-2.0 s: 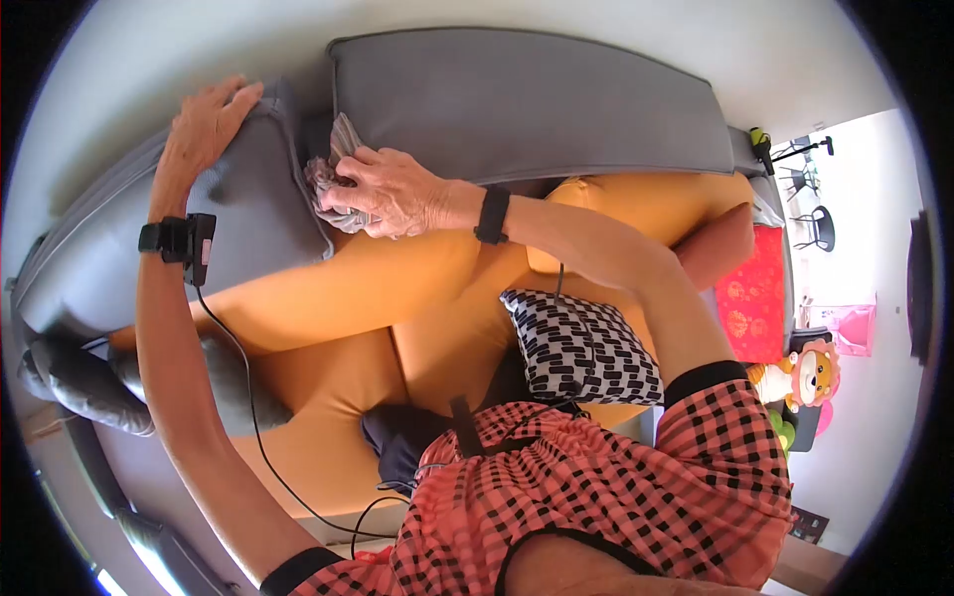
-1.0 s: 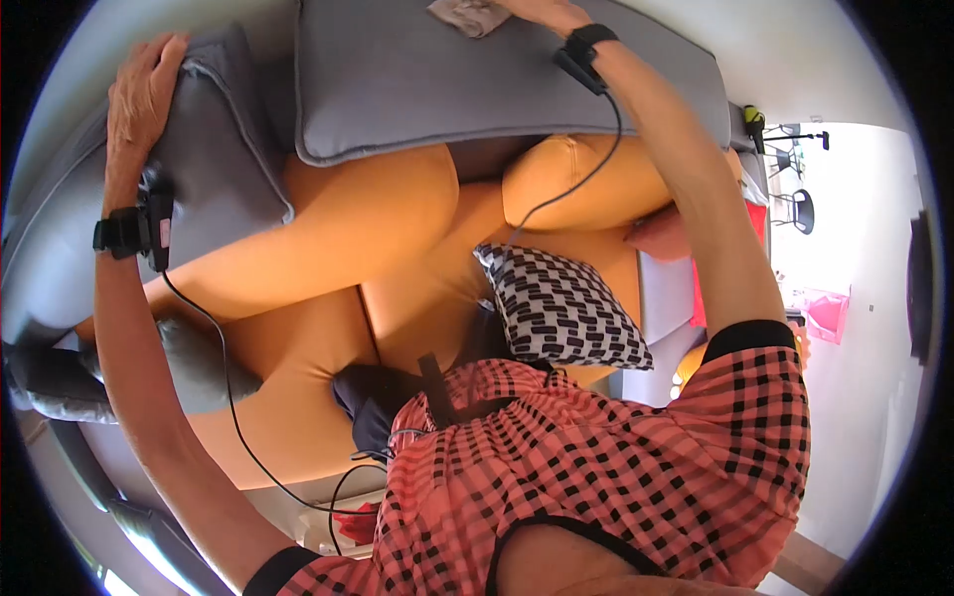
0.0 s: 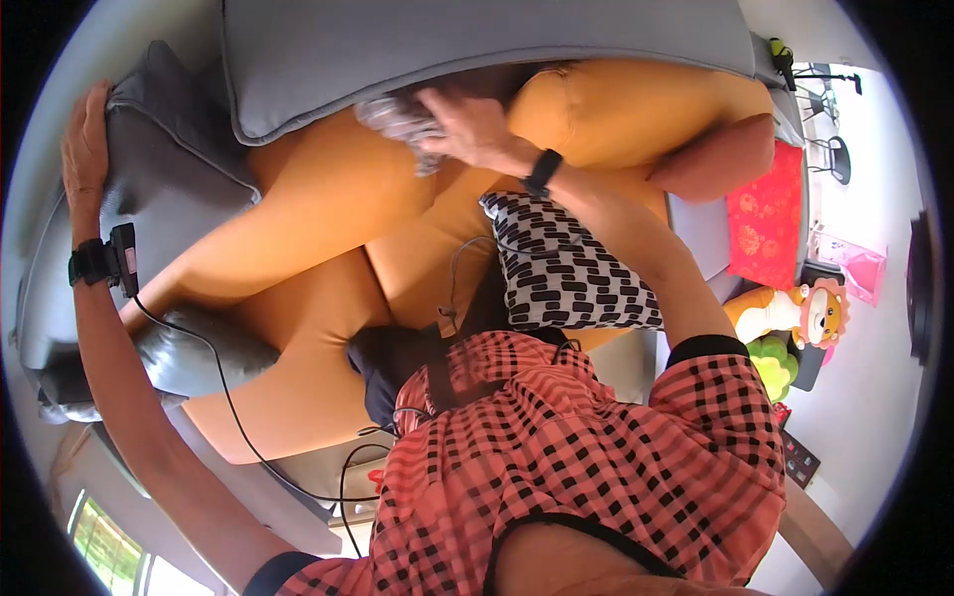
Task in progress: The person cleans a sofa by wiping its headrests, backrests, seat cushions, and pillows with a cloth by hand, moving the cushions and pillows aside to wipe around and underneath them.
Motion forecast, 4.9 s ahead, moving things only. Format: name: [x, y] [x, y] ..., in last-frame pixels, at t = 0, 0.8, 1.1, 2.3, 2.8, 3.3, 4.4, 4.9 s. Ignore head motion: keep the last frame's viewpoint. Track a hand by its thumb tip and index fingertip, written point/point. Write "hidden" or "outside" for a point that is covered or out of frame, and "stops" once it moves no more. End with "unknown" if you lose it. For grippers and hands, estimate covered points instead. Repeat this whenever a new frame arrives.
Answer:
striped grey-brown cloth: [400, 124] [333, 148] [296, 168] hidden hidden [446, 248] [440, 172] [331, 158]
left hand: [94, 109]/[100, 81] [94, 98]/[94, 77] [84, 96]/[81, 97] unknown
right hand: [421, 141]/[426, 100] [330, 138]/[333, 128] [291, 195]/[299, 161] unknown

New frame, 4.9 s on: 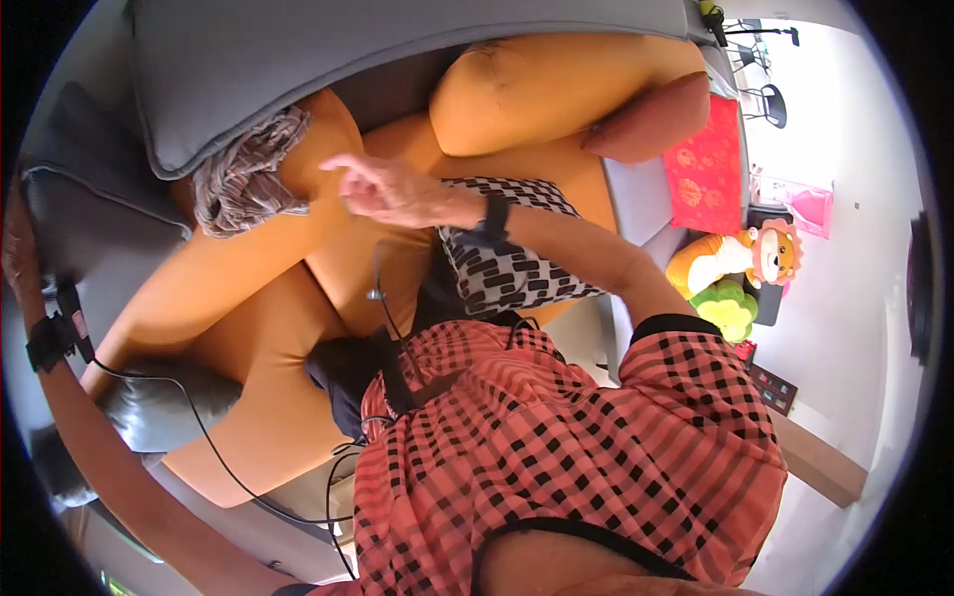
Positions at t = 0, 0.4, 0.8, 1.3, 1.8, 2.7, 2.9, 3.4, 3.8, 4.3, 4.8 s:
striped grey-brown cloth: [246, 179] [246, 179] [246, 179] [246, 179] [246, 179] hidden hidden hidden hidden [327, 114] [275, 134]
black and white patterned pillow: [510, 249] [510, 249] [493, 244] [519, 172] [510, 175] [581, 142] stops

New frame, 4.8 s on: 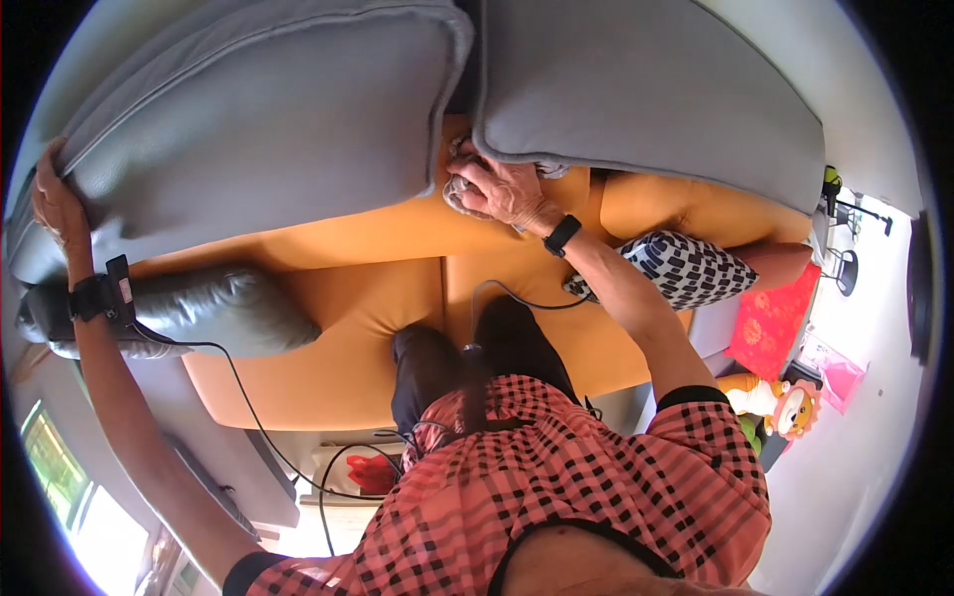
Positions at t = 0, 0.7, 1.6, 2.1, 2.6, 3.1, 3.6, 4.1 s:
striped grey-brown cloth: [484, 179] [435, 218] [518, 190] [432, 263] [367, 181] [429, 223] [409, 182] [478, 255]
right hand: [467, 192]/[457, 169] [428, 240]/[411, 221] [498, 212]/[506, 174] [450, 288]/[457, 246] [397, 215]/[379, 196] [453, 237]/[457, 198] [427, 215]/[426, 200] [531, 253]/[539, 218]

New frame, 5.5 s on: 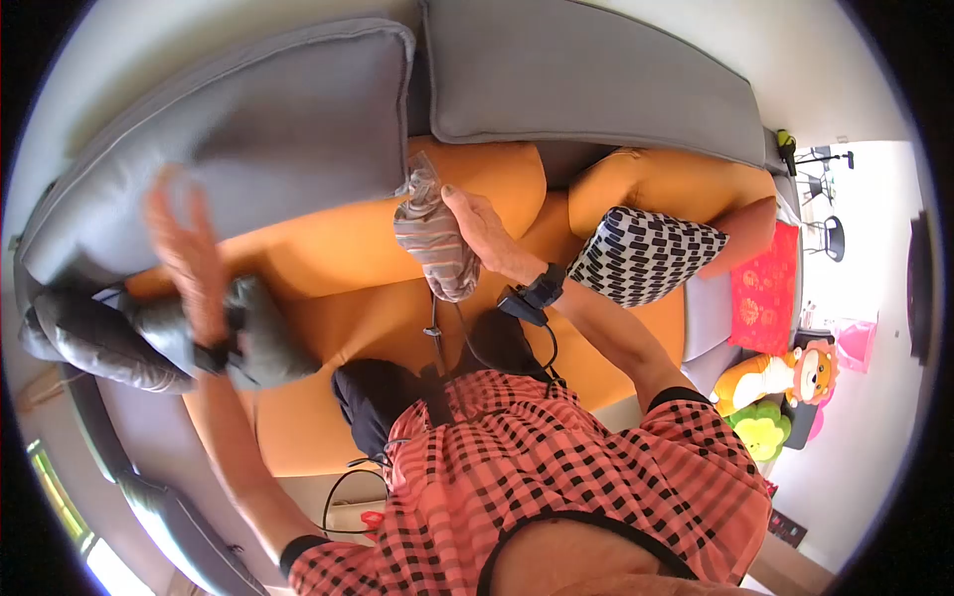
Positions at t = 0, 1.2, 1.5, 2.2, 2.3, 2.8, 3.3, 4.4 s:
striped grey-brown cloth: [434, 235] [207, 310] [43, 253] [220, 88] [199, 110] [69, 256] [144, 262] [218, 265]
left hand: [192, 196]/[177, 176] [168, 332]/[149, 317] [58, 236]/[42, 240] [300, 111]/[270, 77] [226, 134]/[205, 114] [84, 265]/[68, 279] [154, 276]/[152, 250] [235, 281]/[238, 255]
right hand: [441, 193]/[422, 210] [452, 179]/[442, 169] [450, 163]/[448, 157] [433, 162]/[431, 152] [440, 162]/[439, 152] [444, 162]/[446, 152] [445, 159]/[444, 151] [463, 163]/[469, 153]

